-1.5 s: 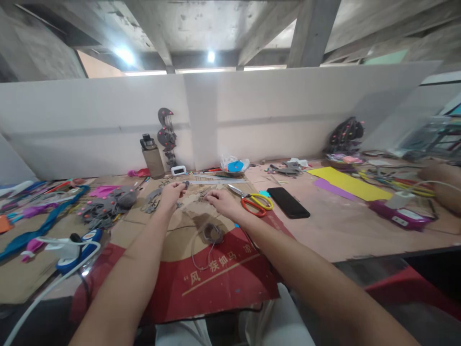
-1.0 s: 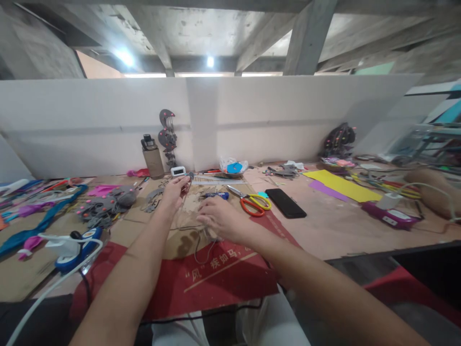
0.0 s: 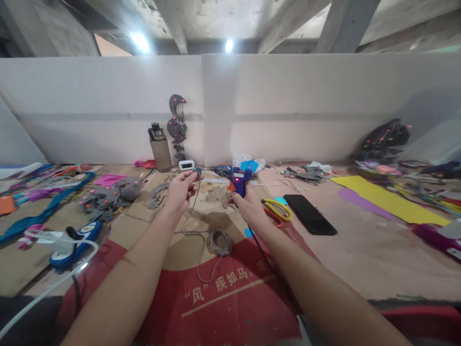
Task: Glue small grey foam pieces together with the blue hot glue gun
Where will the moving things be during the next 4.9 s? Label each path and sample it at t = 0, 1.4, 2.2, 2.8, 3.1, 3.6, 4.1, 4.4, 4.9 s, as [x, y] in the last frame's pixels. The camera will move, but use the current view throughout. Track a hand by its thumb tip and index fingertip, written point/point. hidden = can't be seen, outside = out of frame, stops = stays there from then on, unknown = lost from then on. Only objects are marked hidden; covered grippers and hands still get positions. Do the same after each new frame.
blue hot glue gun: [236, 178] [228, 180] [228, 180] [228, 180] [229, 179] [227, 194] hidden hidden hidden
small round grey foam piece: [199, 172] [202, 171] [203, 171] [203, 171] [203, 172] [202, 171] [206, 173] [210, 173] [210, 177]
left hand: [198, 173]/[196, 173] [201, 172]/[200, 174] [202, 173]/[201, 175] [202, 173]/[201, 176] [201, 174]/[199, 176] [202, 174]/[199, 173] [205, 175]/[205, 173] [209, 176]/[208, 176] [210, 178]/[209, 180]
right hand: [232, 192]/[232, 181] [226, 195]/[225, 187] [225, 196]/[224, 183] [225, 196]/[223, 185] [226, 196]/[226, 188] [228, 203]/[233, 201] [209, 178]/[215, 172] [215, 179]/[214, 180] [215, 180]/[215, 181]

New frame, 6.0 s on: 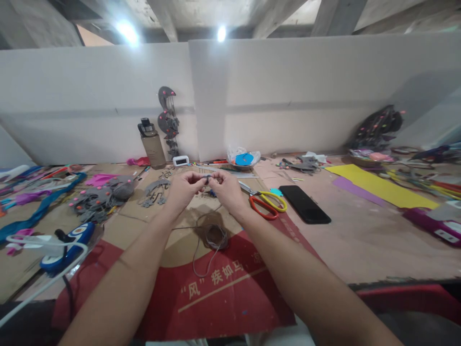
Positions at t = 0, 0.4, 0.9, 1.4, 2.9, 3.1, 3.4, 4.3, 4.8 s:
red and yellow handled scissors: [259, 198] [259, 198] [259, 198] [257, 195] [230, 198] [229, 199] [229, 197] [234, 181] [235, 183]
small round grey foam piece: [207, 179] [191, 171] [171, 171] [179, 167] [191, 168] [192, 168] [194, 168] [195, 172] [198, 175]
left hand: [207, 179]/[207, 180] [189, 174]/[190, 174] [169, 174]/[171, 175] [178, 170]/[178, 172] [192, 169]/[188, 174] [192, 168]/[188, 175] [194, 169]/[191, 174] [194, 172]/[190, 178] [195, 173]/[193, 179]
right hand: [209, 178]/[208, 182] [202, 183]/[201, 187] [201, 182]/[196, 186] [253, 197]/[251, 192] [224, 207]/[223, 205] [224, 207]/[224, 207] [224, 205]/[225, 206] [245, 186]/[229, 174] [245, 186]/[228, 176]

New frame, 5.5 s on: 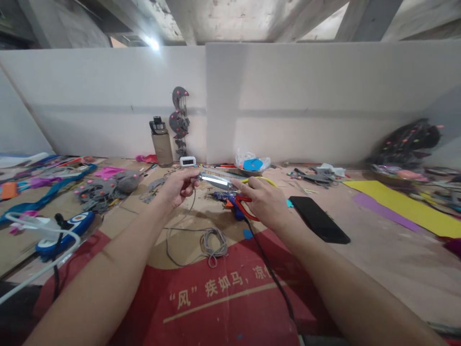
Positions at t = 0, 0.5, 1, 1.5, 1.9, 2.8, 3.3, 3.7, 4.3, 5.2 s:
blue hot glue gun: [230, 200] [230, 200] [230, 200] [230, 200] [230, 200] [238, 184] [243, 174] [241, 176] stops
red and yellow handled scissors: [237, 188] [237, 189] [236, 189] [233, 197] [219, 240] [216, 243] stops
small round grey foam piece: [200, 177] [199, 177] [199, 177] [197, 173] [192, 165] [210, 175] [205, 173] [207, 172] stops
left hand: [199, 171]/[197, 176] [200, 172]/[196, 178] [199, 172]/[196, 176] [196, 169]/[194, 173] [192, 165]/[191, 168] [209, 175]/[208, 175] [203, 174]/[202, 174] stops
right hand: [251, 194]/[233, 180] [247, 193]/[232, 180] [249, 193]/[232, 180] [244, 200]/[229, 188] [232, 243]/[214, 234] unknown

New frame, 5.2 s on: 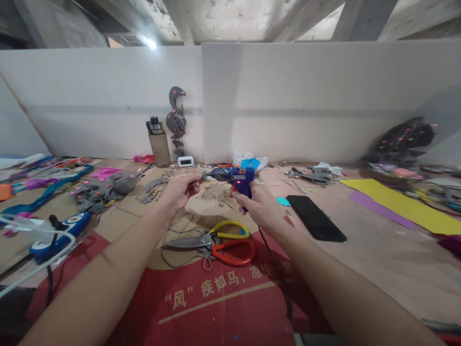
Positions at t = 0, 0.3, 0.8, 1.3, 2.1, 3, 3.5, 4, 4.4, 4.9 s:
blue hot glue gun: [236, 177] [235, 177] [235, 177] [236, 177] [237, 176] [239, 197] [241, 198] stops
red and yellow handled scissors: [212, 243] [212, 243] [212, 243] [212, 243] [212, 243] [212, 243] [212, 243] [212, 244] [217, 242] [228, 193]
small round grey foam piece: [204, 176] [205, 176] [204, 176] [204, 176] [203, 175] [212, 180] [217, 182] [198, 173] [195, 176] [191, 179]
left hand: [201, 177]/[200, 177] [202, 176]/[200, 177] [202, 176]/[200, 177] [201, 176]/[200, 177] [199, 175]/[198, 176] [211, 180]/[209, 178] [218, 184]/[215, 181] [198, 173]/[195, 173] [195, 175]/[193, 175] [191, 176]/[189, 178]
right hand: [232, 191]/[234, 189] [233, 191]/[235, 189] [232, 191]/[233, 185] [233, 191]/[233, 184] [234, 190]/[235, 184] [242, 186]/[243, 188] [216, 184]/[218, 186] [227, 242]/[217, 226] [235, 247]/[213, 226] [229, 206]/[224, 184]

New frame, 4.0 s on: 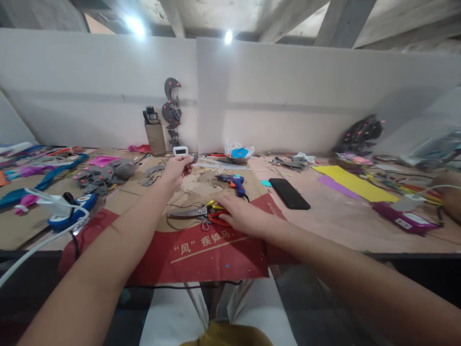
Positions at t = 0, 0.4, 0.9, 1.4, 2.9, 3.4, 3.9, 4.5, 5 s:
red and yellow handled scissors: [208, 211] [213, 210] [221, 170] hidden [225, 176] stops
small round grey foam piece: [195, 158] [192, 161] [189, 163] [213, 165] [204, 163] stops
left hand: [195, 157]/[192, 158] [192, 160]/[190, 160] [189, 160]/[187, 162] [213, 162]/[210, 162] [208, 166]/[208, 161] stops
right hand: [220, 211]/[212, 200] [227, 214]/[209, 200] [222, 181]/[217, 165] unknown

